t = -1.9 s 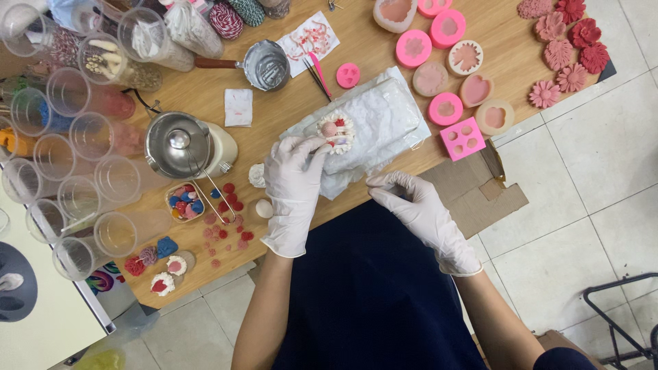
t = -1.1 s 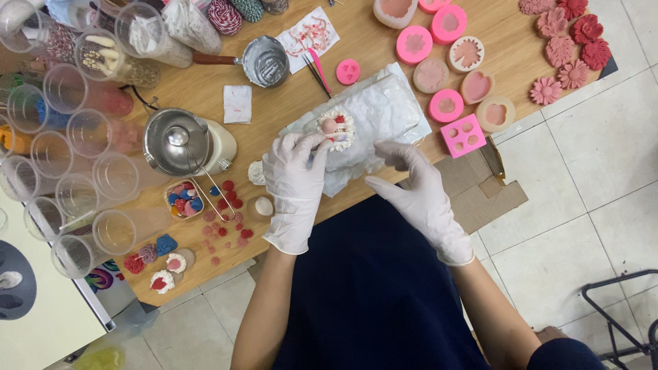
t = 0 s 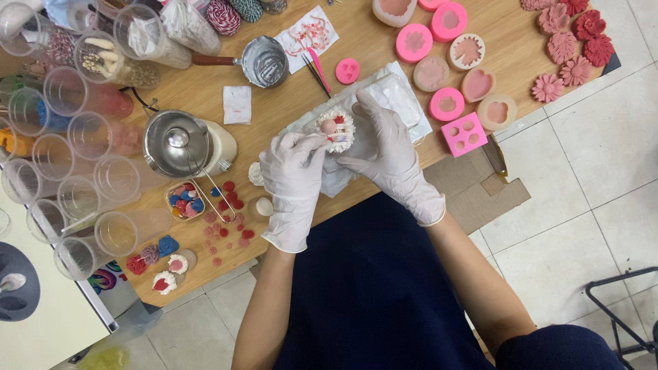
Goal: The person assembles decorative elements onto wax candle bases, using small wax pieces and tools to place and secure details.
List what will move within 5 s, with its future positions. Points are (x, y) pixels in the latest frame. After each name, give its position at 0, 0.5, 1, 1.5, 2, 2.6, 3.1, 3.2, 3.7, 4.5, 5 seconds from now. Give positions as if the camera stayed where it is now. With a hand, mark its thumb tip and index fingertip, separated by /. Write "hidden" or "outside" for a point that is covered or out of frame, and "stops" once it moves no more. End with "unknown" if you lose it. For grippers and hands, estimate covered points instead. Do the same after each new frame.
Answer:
left hand: (327, 146)/(323, 142) (297, 145)/(283, 125) (268, 177)/(261, 167) (436, 339)/(417, 305) (396, 367)/(406, 352) (107, 291)/(111, 267) outside/(49, 359) outside outside outside (230, 260)/(223, 261)
right hand: (338, 162)/(364, 91) (344, 167)/(369, 91) (362, 174)/(397, 110) (506, 155)/(475, 118) (452, 181)/(402, 167) (222, 351)/(192, 349) outside outside (238, 347)/(206, 355) (250, 329)/(224, 326) (252, 320)/(233, 316)

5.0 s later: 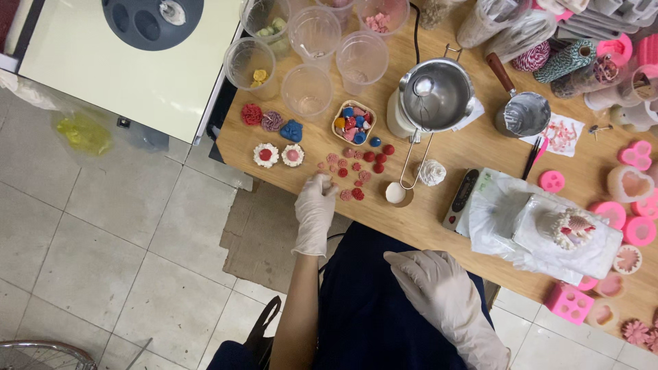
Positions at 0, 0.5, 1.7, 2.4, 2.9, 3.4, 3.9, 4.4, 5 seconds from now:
left hand: (336, 186)/(328, 180) (331, 174)/(330, 164) (386, 180)/(372, 168) (380, 178)/(373, 172) (363, 173)/(357, 167) (341, 190)/(335, 179) (304, 196)/(285, 186) (320, 183)/(302, 168) (335, 191)/(326, 183)
right hand: (396, 271)/(391, 254) (403, 265)/(399, 248) (420, 262)/(423, 250) (416, 267)/(417, 256) (400, 269)/(397, 254) (394, 258)/(389, 242) (378, 262)/(374, 247) (384, 255)/(379, 239) (396, 253)/(400, 240)

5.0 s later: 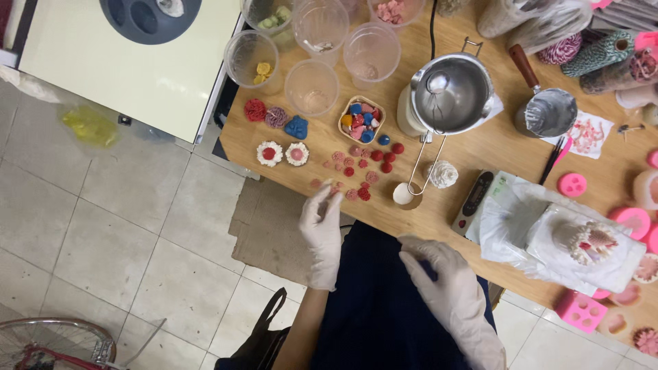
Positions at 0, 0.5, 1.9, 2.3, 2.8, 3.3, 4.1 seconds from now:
small pink wax flower: (334, 189) (475, 261) (639, 237) (650, 239) (475, 254) (427, 214) (326, 170)
left hand: (340, 194)/(330, 185) (469, 266)/(479, 250) (524, 241)/(535, 226) (509, 237)/(516, 223) (467, 259)/(471, 248) (426, 227)/(428, 214) (336, 166)/(332, 163)
right hand: (404, 262)/(408, 248) (484, 268)/(473, 254) (637, 249)/(655, 244) (652, 251)/(657, 247) (486, 264)/(481, 256) (446, 248)/(452, 231) (441, 246)/(436, 237)

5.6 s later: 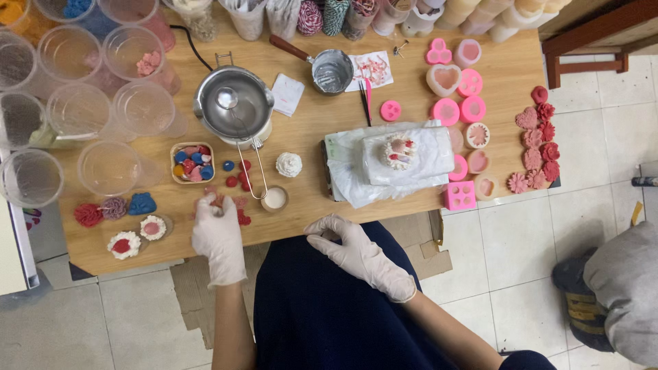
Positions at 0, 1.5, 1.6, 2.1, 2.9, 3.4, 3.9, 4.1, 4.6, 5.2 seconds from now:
cupcake candle with white cream top: (399, 151) (399, 151) (399, 151) (399, 151) (399, 151) (399, 151) (399, 151) (399, 151) (385, 145) (430, 92)
small pink wax flower: (215, 197) (422, 131) (421, 131) (435, 143) (286, 220) (287, 196) (287, 196) (287, 196) (287, 196) hidden
pink wax rose: hidden hidden hidden hidden hidden hidden (307, 247) (361, 224) (457, 178) (574, 43)
left hand: (229, 201)/(217, 200) (358, 201)/(345, 168) (353, 198)/(340, 165) (352, 197)/(341, 172) (242, 219)/(221, 209) (242, 203)/(235, 203) (296, 255)/(295, 241) (350, 232)/(343, 221) (386, 167)/(376, 123) (438, 138)/(432, 78)
right hand: (312, 242)/(314, 235) (432, 133)/(435, 131) (430, 133)/(433, 131) (448, 145)/(450, 143) (286, 216)/(288, 218) (298, 224)/(299, 215) (324, 243)/(313, 227) (380, 235)/(369, 223) (468, 184)/(463, 177) (606, 49)/(582, 32)

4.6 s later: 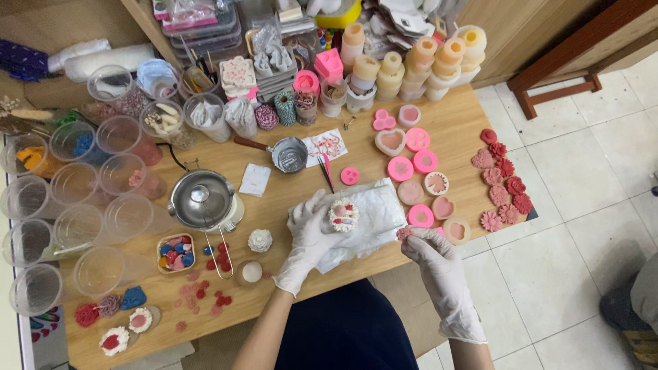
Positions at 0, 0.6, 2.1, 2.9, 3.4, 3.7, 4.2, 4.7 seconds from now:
cupcake candle with white cream top: (342, 216) (321, 180) (292, 185) (293, 204) stops
pink wax rose: (404, 235) (385, 135) (301, 148) (299, 181) (304, 175) (306, 176) (306, 181) (306, 183)
left hand: (348, 235)/(331, 199) (336, 212)/(322, 169) (314, 247)/(289, 160) (313, 264)/(288, 174) (311, 263)/(286, 174) (314, 265)/(289, 174) (314, 268)/(291, 177) (315, 267)/(290, 179)
right hand: (413, 239)/(410, 233) (404, 138)/(390, 129) (306, 143)/(301, 134) (299, 177)/(309, 170) (306, 167)/(315, 162) (307, 171)/(313, 163) (301, 177)/(304, 169) (299, 177)/(306, 172)

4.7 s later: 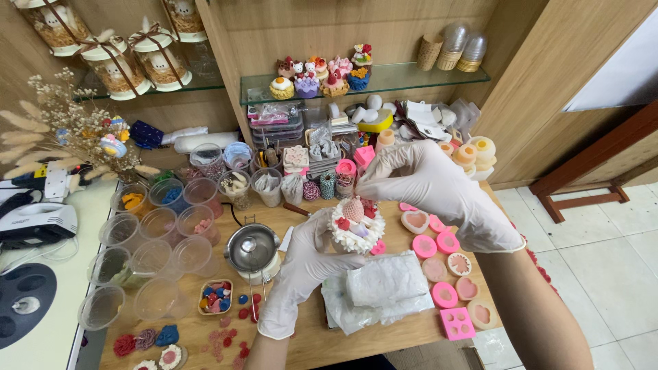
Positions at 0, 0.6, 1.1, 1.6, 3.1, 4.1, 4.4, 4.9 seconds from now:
cupcake candle with white cream top: (356, 226) (356, 224) (357, 218) (375, 264) (395, 282) stops
pink wax rose: (367, 202) (368, 202) (356, 200) (379, 253) (399, 270) stops
small red wax piece: hidden hidden hidden hidden hidden (252, 347) (325, 333) (384, 325)
left hand: (366, 265)/(354, 210) (365, 263)/(354, 208) (378, 244)/(363, 214) (384, 284)/(373, 253) (245, 358)/(235, 352) (246, 342)/(249, 334) (321, 320)/(316, 303) (384, 317)/(378, 296)
right hand: (365, 193)/(368, 194) (365, 191)/(367, 192) (459, 128)/(413, 144) (483, 226)/(450, 228) (464, 299)/(454, 303) (362, 327)/(359, 320) (334, 338)/(335, 326) (390, 332)/(387, 329)

